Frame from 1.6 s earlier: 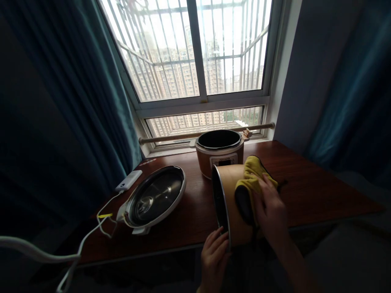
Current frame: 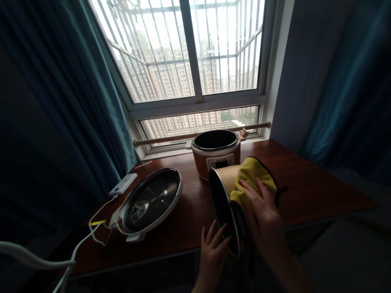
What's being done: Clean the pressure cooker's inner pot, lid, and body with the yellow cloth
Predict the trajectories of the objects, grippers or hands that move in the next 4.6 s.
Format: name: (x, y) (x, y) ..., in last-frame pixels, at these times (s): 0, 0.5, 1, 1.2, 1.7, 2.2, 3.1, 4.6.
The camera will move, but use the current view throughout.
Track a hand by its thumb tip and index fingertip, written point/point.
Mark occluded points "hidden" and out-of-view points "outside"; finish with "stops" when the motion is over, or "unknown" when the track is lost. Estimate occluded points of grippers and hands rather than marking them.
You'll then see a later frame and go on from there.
gold inner pot: (237, 208) (238, 209) (236, 208) (234, 207) (235, 207) (235, 210) (244, 216) (240, 198)
yellow cloth: (253, 187) (257, 193) (255, 191) (253, 186) (238, 190) (241, 177) (227, 182) (235, 182)
left hand: (225, 247)/(232, 237) (245, 274)/(240, 243) (236, 259)/(239, 251) (226, 250)/(232, 238) (226, 255)/(234, 243) (229, 255)/(235, 245) (210, 233)/(216, 219) (240, 194)/(234, 175)
right hand: (249, 203)/(243, 185) (259, 204)/(258, 184) (256, 196)/(255, 177) (247, 201)/(241, 183) (234, 205)/(226, 188) (237, 181)/(230, 173) (242, 188)/(228, 189) (260, 205)/(251, 198)

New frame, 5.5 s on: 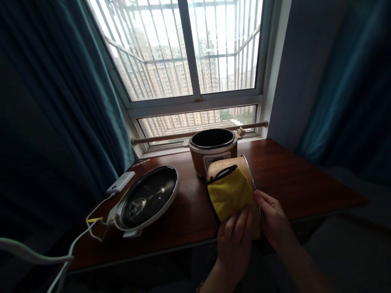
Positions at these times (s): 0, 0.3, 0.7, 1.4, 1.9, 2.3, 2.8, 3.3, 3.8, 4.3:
yellow cloth: (232, 199) (230, 201) (220, 211) (222, 211) (232, 221) (225, 219) (229, 233) (229, 219) (231, 219) (235, 220)
left hand: (249, 227)/(252, 212) (246, 199)/(237, 179) (227, 213)/(219, 193) (240, 222)/(237, 207) (248, 233)/(252, 224) (232, 218)/(222, 200) (217, 221)/(204, 206) (236, 223)/(232, 205) (242, 223)/(229, 209) (220, 204)/(209, 193)
right hand: (254, 193)/(247, 194) (254, 194)/(248, 192) (253, 193)/(245, 190) (251, 230)/(242, 222) (254, 216)/(245, 214) (250, 208)/(248, 219) (251, 200)/(242, 196) (252, 201)/(241, 205) (254, 185)/(245, 189) (253, 197)/(244, 194)

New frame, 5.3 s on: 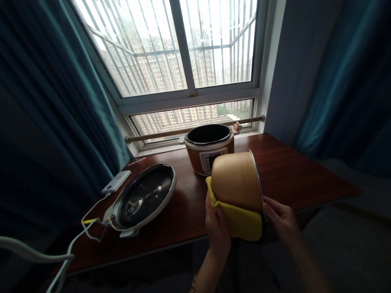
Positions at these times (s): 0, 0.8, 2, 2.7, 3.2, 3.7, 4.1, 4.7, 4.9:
gold inner pot: (237, 189) (237, 192) (243, 190) (236, 200) (233, 202) (232, 202) (230, 203) (228, 202) (228, 201)
yellow cloth: (233, 217) (243, 219) (233, 223) (238, 211) (235, 210) (234, 209) (233, 210) (222, 207) (214, 217)
left hand: (218, 208)/(209, 193) (248, 228)/(250, 212) (218, 208)/(218, 196) (255, 224)/(255, 201) (254, 219)/(254, 200) (255, 216)/(253, 199) (252, 221)/(252, 203) (231, 216)/(235, 200) (206, 208)/(208, 194)
right hand: (261, 203)/(256, 197) (261, 192)/(254, 197) (268, 204)/(261, 204) (273, 216)/(263, 212) (266, 218)/(256, 216) (262, 221)/(255, 219) (259, 229)/(249, 224) (259, 228)/(250, 222) (268, 228)/(268, 217)

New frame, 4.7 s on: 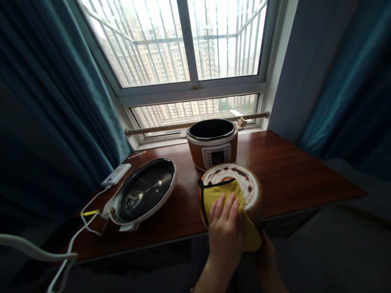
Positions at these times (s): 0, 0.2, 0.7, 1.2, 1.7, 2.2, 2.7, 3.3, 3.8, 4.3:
yellow cloth: (226, 205) (218, 216) (220, 209) (225, 200) (203, 200) (225, 217) (243, 211) (239, 193) (253, 189) (256, 172)
left hand: (235, 215)/(239, 199) (209, 205)/(211, 191) (230, 219)/(233, 202) (233, 185)/(238, 179) (198, 182)/(206, 179) (227, 204)/(225, 188) (248, 186)/(255, 171) (207, 195)/(196, 185) (205, 196)/(200, 184) (205, 196)/(200, 184)
right hand: (262, 227)/(253, 220) (273, 228)/(272, 216) (260, 217)/(254, 200) (260, 216)/(254, 200) (259, 216)/(254, 199) (260, 214)/(254, 200) (262, 214)/(255, 199) (228, 212)/(223, 196) (247, 177)/(242, 168) (240, 166)/(242, 173)

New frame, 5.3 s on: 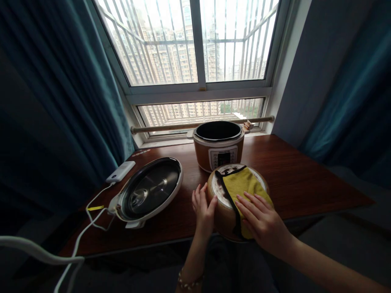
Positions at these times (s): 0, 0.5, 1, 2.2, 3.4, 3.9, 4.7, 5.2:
gold inner pot: (238, 202) (237, 200) (237, 200) (238, 203) (250, 198) (274, 169) (310, 172) (299, 171)
yellow cloth: (245, 195) (258, 186) (268, 203) hidden (283, 228) (319, 170) (292, 152) (283, 153)
left hand: (212, 196)/(207, 186) (212, 196)/(207, 185) (212, 196)/(206, 185) (213, 233)/(215, 236) (219, 193)/(221, 187) (242, 193)/(241, 195) (313, 191)/(319, 206) (306, 184)/(313, 197)
right hand: (245, 218)/(234, 202) (266, 186)/(257, 179) (271, 200)/(263, 202) unknown

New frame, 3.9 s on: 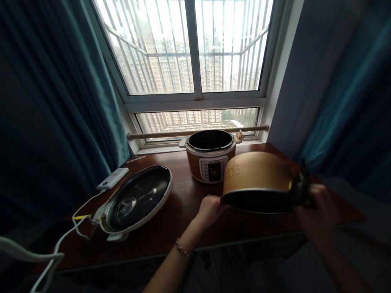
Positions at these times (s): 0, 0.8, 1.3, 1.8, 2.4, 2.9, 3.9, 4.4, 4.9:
gold inner pot: (258, 183) (297, 187) (287, 184) (282, 183) (283, 188) stops
yellow cloth: (299, 187) (282, 163) (274, 164) (269, 165) (281, 130) (191, 209) (197, 241) (210, 239) (222, 218)
pressure cooker lid: (136, 201) (136, 201) (136, 201) (136, 201) (136, 201) (136, 201) (176, 225) (191, 225) (190, 225)
left hand: (228, 206)/(227, 208) (297, 208)/(304, 223) (291, 199)/(299, 213) (291, 196)/(298, 210) (286, 203)/(292, 220) (152, 236)/(156, 230) (162, 275)/(159, 270) (178, 269)/(174, 262) (179, 271)/(175, 258)
right hand: (294, 195)/(298, 196) (281, 155)/(277, 151) (275, 157)/(268, 153) (272, 158)/(263, 156) (292, 131)/(290, 127) (187, 198)/(185, 197) (201, 239)/(201, 234) (213, 238)/(214, 234) (228, 213)/(229, 208)

